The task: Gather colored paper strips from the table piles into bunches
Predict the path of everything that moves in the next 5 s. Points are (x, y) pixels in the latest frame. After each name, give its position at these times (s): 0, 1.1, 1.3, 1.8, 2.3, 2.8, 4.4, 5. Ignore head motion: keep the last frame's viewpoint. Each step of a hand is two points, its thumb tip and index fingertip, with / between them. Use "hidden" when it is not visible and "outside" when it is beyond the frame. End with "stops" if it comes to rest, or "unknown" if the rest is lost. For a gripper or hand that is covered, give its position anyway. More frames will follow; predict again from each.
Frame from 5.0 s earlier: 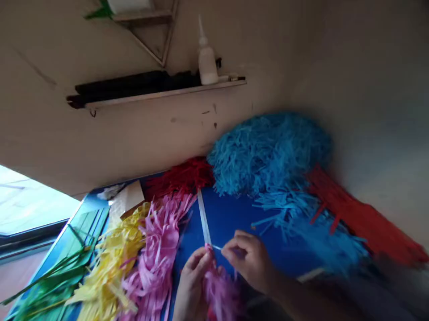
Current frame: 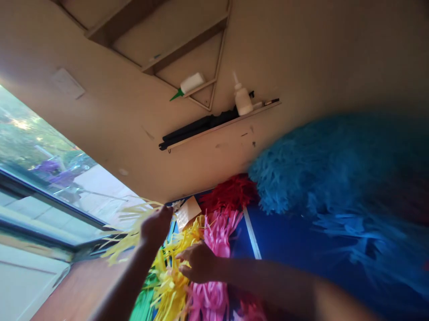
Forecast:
bunch of yellow paper strips: (137, 227) (275, 258) (273, 258) (273, 257) (270, 261) (270, 261) hidden (273, 255)
left hand: (163, 213)/(167, 215) (271, 282)/(283, 271) (276, 280)/(287, 270) (268, 277)/(271, 274) (257, 258)/(257, 268) (254, 257)/(255, 263) unknown
right hand: (180, 272)/(175, 263) (294, 259)/(288, 245) (295, 271)/(286, 249) (284, 262)/(286, 266) (274, 250)/(279, 253) (269, 245)/(277, 248) unknown

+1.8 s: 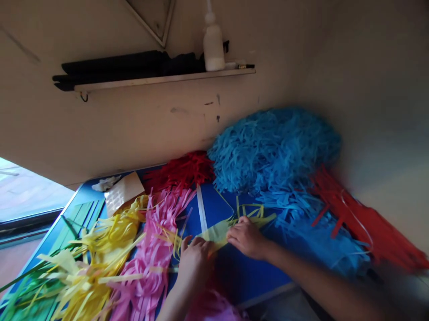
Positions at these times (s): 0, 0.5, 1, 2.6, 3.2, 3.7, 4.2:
left hand: (211, 255)/(214, 251) (203, 239)/(202, 247) (201, 237)/(201, 242) unknown
right hand: (228, 238)/(229, 241) (221, 228)/(225, 230) (216, 224)/(223, 225) unknown

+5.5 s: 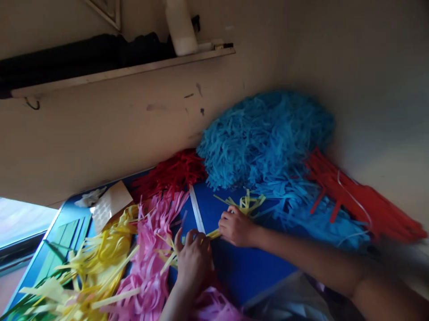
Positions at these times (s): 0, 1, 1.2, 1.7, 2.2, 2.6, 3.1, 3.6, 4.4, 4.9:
bunch of yellow paper strips: (214, 235) (215, 235) (216, 232) (216, 230) (217, 230) (216, 231) (213, 238) (237, 292) (191, 293) (220, 294)
left hand: (206, 241)/(211, 242) (207, 243)/(217, 239) (208, 237)/(214, 237) (206, 239)/(210, 239) (204, 234)/(207, 236) (207, 238)/(220, 235) (204, 238)/(214, 238) (215, 271)/(222, 268) (168, 270)/(169, 266) (220, 254)/(219, 253)
right hand: (222, 235)/(224, 231) (223, 229)/(226, 231) (221, 226)/(223, 229) (225, 222)/(227, 225) (228, 220)/(230, 222) (222, 225)/(220, 226) (214, 233)/(214, 234) (225, 285)/(230, 274) (220, 191)/(218, 194) (223, 250)/(222, 247)

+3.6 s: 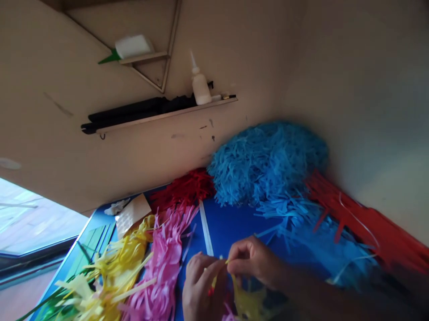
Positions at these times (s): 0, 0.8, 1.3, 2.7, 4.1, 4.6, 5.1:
bunch of yellow paper strips: (236, 284) (199, 284) (223, 291) (229, 282) hidden (250, 281) (219, 306)
thin white ribbon: (360, 221) (360, 221) (360, 221) (360, 221) (348, 195) (227, 240) (217, 262)
left hand: (219, 267)/(225, 265) (183, 260)/(182, 261) (224, 256)/(223, 258) (231, 269)/(231, 264) unknown
right hand: (226, 271)/(231, 269) (227, 205)/(225, 209) (227, 252)/(226, 252) (238, 263)/(239, 265) (348, 189)/(345, 192) (246, 239)/(247, 245) (222, 259)/(224, 267)

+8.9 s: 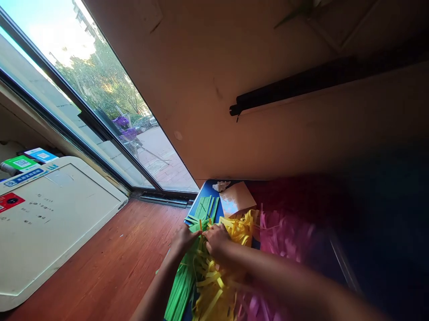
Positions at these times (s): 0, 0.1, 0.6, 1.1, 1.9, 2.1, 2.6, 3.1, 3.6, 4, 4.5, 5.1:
bunch of green paper strips: (194, 236) (194, 236) (180, 229) (154, 148) (421, 291) outside outside outside outside outside outside outside
left hand: (195, 227)/(190, 226) (193, 232)/(188, 227) (167, 203)/(167, 206) (154, 140)/(155, 143) (311, 261)/(314, 246) (332, 290)/(349, 277) outside outside (386, 320)/outside (377, 305)/(368, 316) outside (380, 319)/outside
right hand: (205, 244)/(203, 237) (203, 251)/(203, 244) (203, 260)/(203, 245) (205, 246)/(205, 240) (316, 308)/(298, 262) (350, 274)/(330, 261) unknown

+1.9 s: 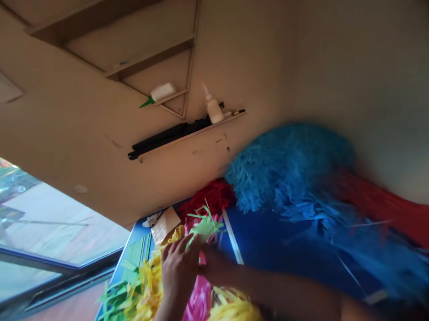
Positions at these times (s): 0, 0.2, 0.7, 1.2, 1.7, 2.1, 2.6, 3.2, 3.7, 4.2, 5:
bunch of green paper strips: (202, 232) (215, 233) (260, 249) (258, 248) (253, 251) (254, 250) (256, 245) (252, 245) (252, 244) (255, 241) (253, 241)
left hand: (192, 247)/(197, 236) (204, 256)/(213, 242) (252, 271)/(262, 262) (258, 276)/(265, 265) (242, 254)/(244, 265) (241, 249)/(241, 258) (248, 257)/(250, 253) (241, 255)/(248, 253) (241, 244)/(241, 252) (240, 245)/(243, 244) (239, 248)/(244, 250)
right hand: (195, 273)/(188, 252) (212, 240)/(207, 239) (311, 216)/(310, 201) (275, 274)/(267, 262) (262, 241)/(264, 244) (262, 239)/(265, 242) (264, 232)/(266, 229) (268, 249)/(261, 245) (260, 236)/(264, 239) (264, 227)/(262, 226) (262, 237)/(263, 239)

